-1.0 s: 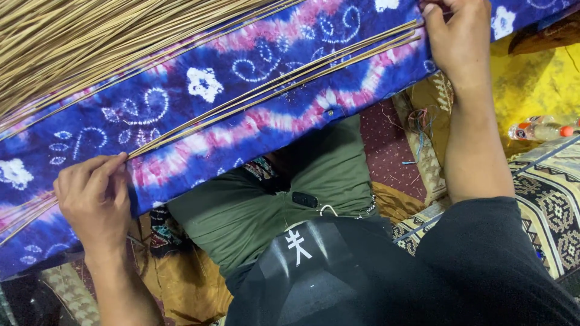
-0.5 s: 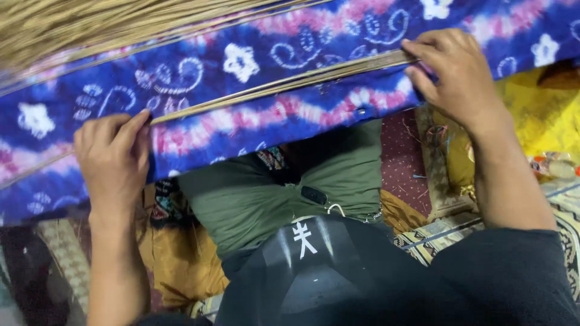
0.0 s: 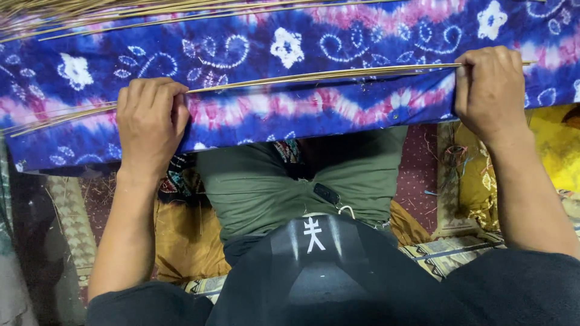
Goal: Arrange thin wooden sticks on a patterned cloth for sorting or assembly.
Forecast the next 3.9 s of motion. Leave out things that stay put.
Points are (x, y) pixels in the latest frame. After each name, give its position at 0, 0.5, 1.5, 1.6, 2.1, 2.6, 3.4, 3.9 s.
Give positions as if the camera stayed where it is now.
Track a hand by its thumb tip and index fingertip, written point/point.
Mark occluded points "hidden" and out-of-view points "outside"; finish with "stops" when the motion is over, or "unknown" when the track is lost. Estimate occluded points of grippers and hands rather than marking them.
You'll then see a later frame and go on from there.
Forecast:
small bundle of thin wooden sticks: (290, 79) (283, 81) (279, 88) (279, 87) (281, 78) (276, 74) (275, 80) (273, 81)
left hand: (177, 96)/(181, 90) (173, 101)/(179, 83) (154, 97)/(161, 85) (133, 94)/(148, 82) (127, 102)/(132, 82) (142, 102)/(146, 74) (148, 103)/(150, 96) (142, 105)/(144, 100)
right hand: (464, 67)/(465, 62) (452, 78)/(470, 64) (533, 35)/(534, 76) (542, 35)/(535, 74) (537, 34)/(531, 72) (469, 47)/(486, 42) (471, 62)/(467, 49) (475, 58)/(473, 45)

